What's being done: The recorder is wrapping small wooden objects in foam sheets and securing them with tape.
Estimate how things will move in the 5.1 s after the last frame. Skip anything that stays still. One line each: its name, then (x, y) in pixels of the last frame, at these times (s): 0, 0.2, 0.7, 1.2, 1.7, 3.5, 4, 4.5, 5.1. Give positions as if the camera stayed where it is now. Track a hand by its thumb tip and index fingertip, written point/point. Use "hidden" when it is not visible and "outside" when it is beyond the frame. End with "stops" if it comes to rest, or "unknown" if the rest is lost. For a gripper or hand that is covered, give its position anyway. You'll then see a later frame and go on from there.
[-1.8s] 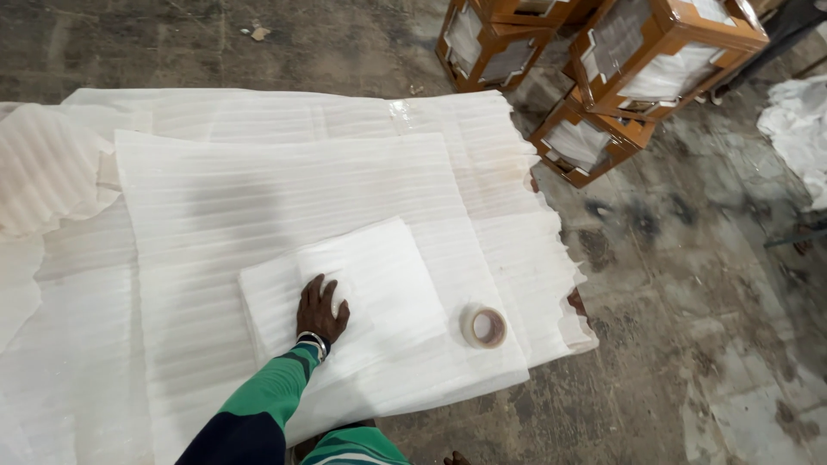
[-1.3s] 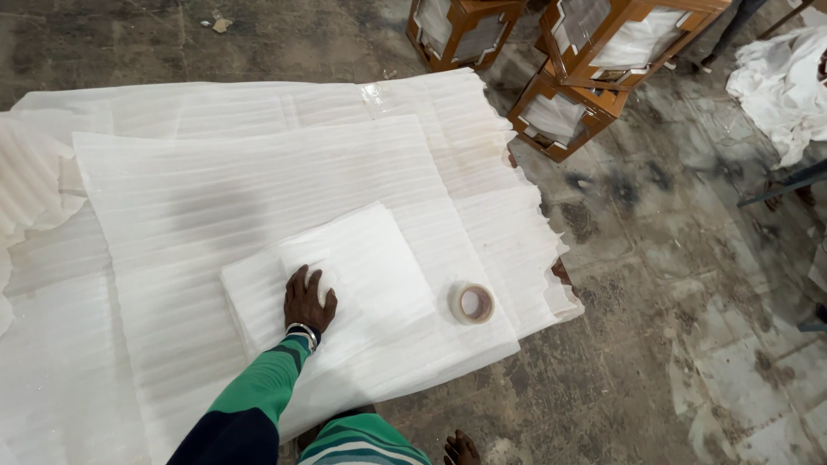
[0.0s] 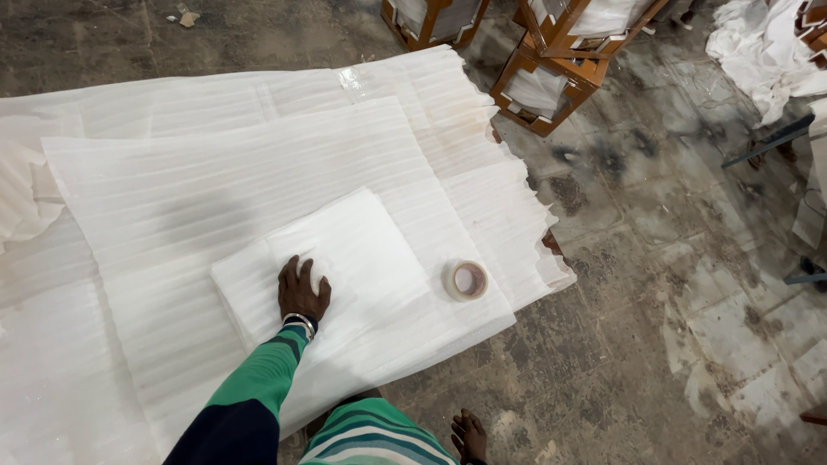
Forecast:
right hand: (465, 406)/(464, 413) (465, 408)/(463, 413) (465, 409)/(461, 410) (466, 410)/(462, 408) (468, 410)/(464, 408) (454, 463)/(450, 459) outside outside outside

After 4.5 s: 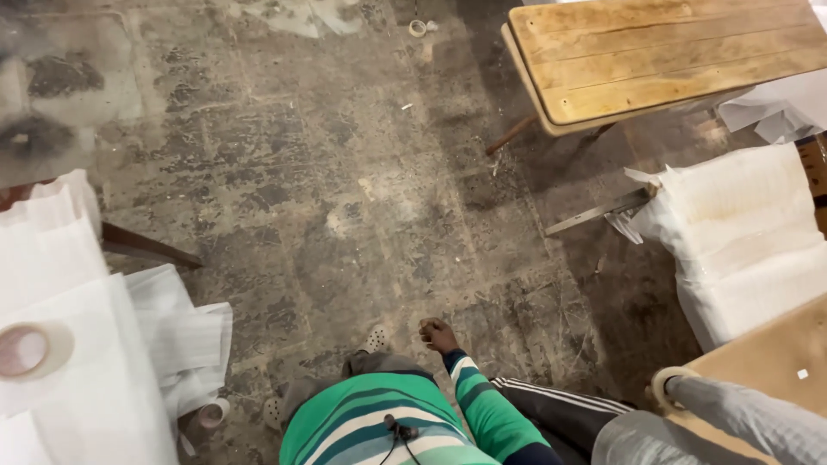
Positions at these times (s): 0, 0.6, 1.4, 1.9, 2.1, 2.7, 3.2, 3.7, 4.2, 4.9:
pair of round wooden knobs: hidden hidden hidden outside outside (611, 25) (572, 57) (549, 90) (542, 102) (443, 218)
round wooden knob with screw: hidden hidden hidden hidden hidden hidden hidden hidden (650, 27) (476, 160)
round wooden knob with screw: hidden hidden hidden hidden hidden hidden hidden hidden (663, 3) (457, 154)
left hand: (163, 409)/(118, 415) (367, 274)/(353, 264) (421, 175)/(413, 180) unknown
right hand: (422, 324)/(420, 323) (519, 183)/(514, 185) outside outside outside (614, 21)/(620, 5) (679, 0)/outside outside outside (461, 143)/(448, 156)

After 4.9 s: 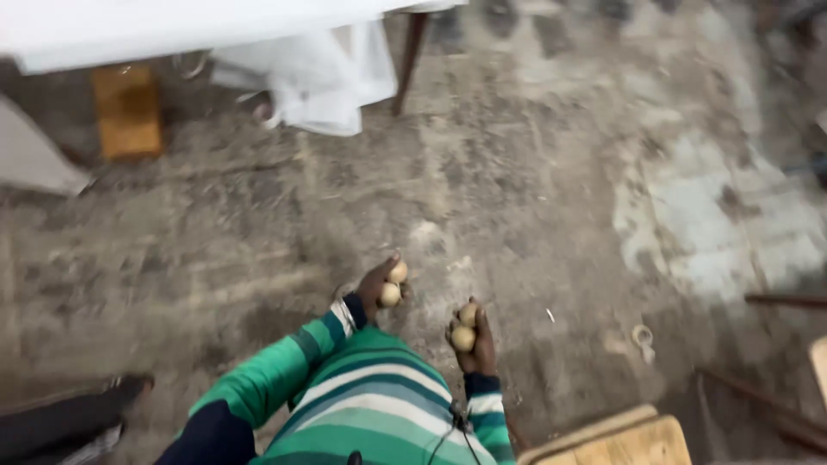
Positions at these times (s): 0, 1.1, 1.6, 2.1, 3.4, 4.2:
pair of round wooden knobs: (393, 283) (200, 71) outside outside outside outside
round wooden knob with screw: (463, 338) (239, 9) outside outside stops
round wooden knob with screw: (469, 314) outside outside outside stops
left hand: (397, 256)/(405, 274) (150, 35)/(177, 39) outside outside outside outside
right hand: (479, 313)/(467, 301) outside outside outside outside outside

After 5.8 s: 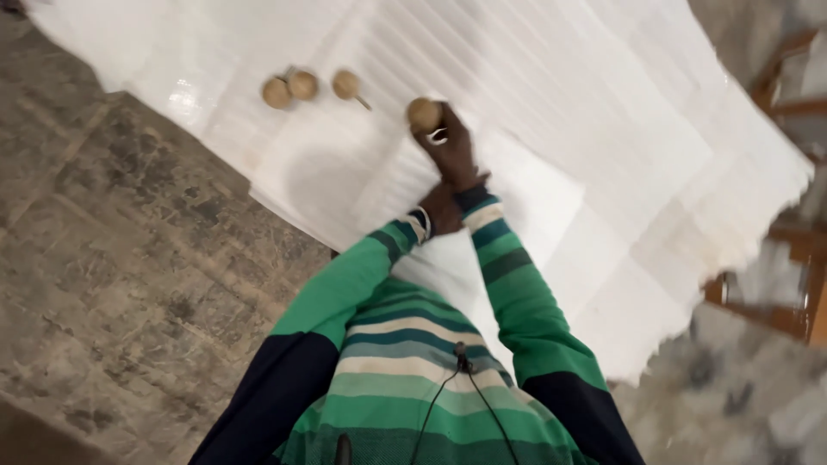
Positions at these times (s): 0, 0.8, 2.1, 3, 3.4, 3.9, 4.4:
round wooden knob with screw: (423, 114) (491, 196) stops
round wooden knob with screw: (345, 84) (345, 84) (402, 102) (476, 223) (482, 225) (487, 232) (480, 225)
right hand: (412, 132)/(425, 107) (497, 192)/(497, 195) (394, 118)/(397, 84) (478, 224)/(485, 226) (474, 239)/(494, 225) (476, 234)/(499, 231) (468, 231)/(516, 197)

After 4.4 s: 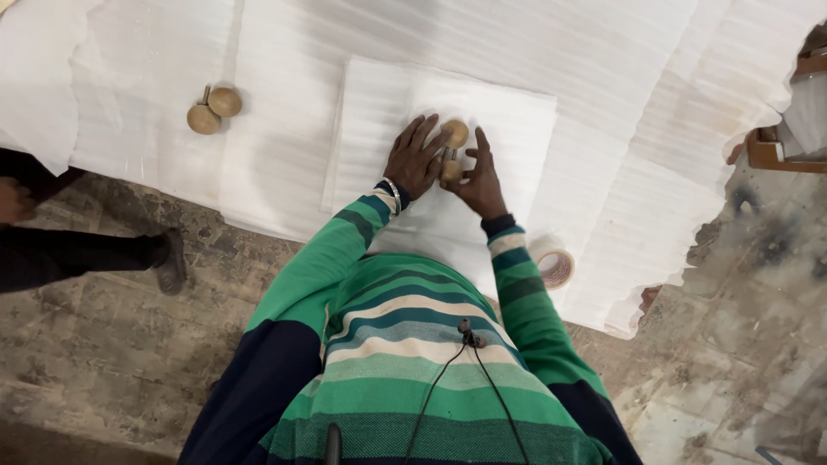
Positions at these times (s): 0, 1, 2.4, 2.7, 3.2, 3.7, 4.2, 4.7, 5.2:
round wooden knob with screw: (455, 133) (451, 152) (453, 151) (454, 150) (447, 157) hidden hidden hidden hidden
small white foam sheet: (476, 149) (481, 157) (480, 159) (481, 155) (455, 154) (442, 138) stops
left hand: (437, 159)/(449, 129) (452, 162)/(457, 133) (448, 189)/(459, 139) (449, 188)/(459, 137) (445, 184)/(452, 133) (418, 171)/(423, 112) (414, 130)/(410, 134) (415, 142)/(412, 131) (431, 138)/(425, 129)
right hand: (439, 181)/(476, 129) (435, 196)/(462, 132) (513, 177)/(549, 162) (527, 174)/(547, 161) (462, 150)/(461, 151) (427, 137)/(427, 144) (414, 153)/(414, 150) (422, 162)/(422, 148) (449, 147)/(443, 135)

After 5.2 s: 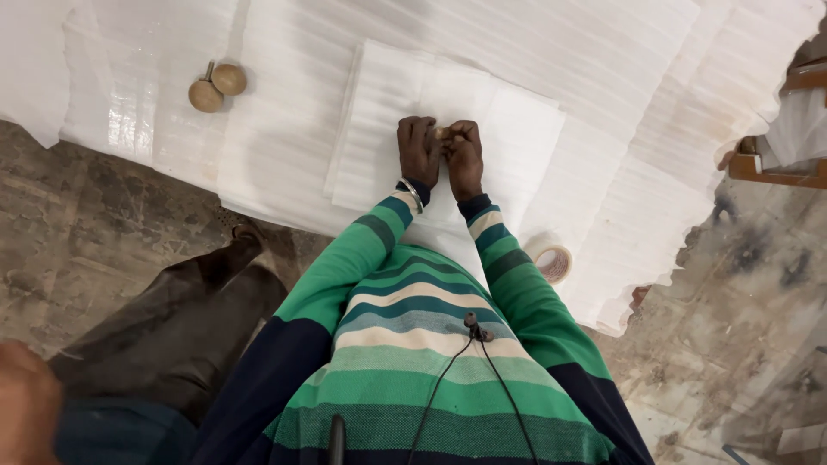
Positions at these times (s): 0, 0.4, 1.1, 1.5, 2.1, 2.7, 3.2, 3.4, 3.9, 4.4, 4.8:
small white foam sheet: (450, 133) (455, 134) (454, 137) (451, 133) (457, 133) (458, 132) (456, 132) (462, 136) (463, 145) (449, 147) (447, 159)
left hand: (438, 131)/(433, 122) (445, 135)/(430, 125) (444, 137)/(433, 128) (442, 121)/(429, 106) (451, 123)/(447, 110) (456, 127)/(455, 110) (452, 125)/(453, 113) (454, 125)/(454, 115) (453, 130)/(449, 120) (439, 147)/(455, 116) (438, 165)/(451, 117)
right hand: (456, 141)/(451, 129) (477, 117)/(483, 118) (469, 120)/(469, 112) (464, 116)/(467, 112) (468, 115)/(473, 113) (468, 114)/(474, 115) (471, 112)/(469, 113) (468, 108)/(483, 80) (470, 124)/(463, 116) (457, 155)/(455, 150) (461, 155)/(455, 149)

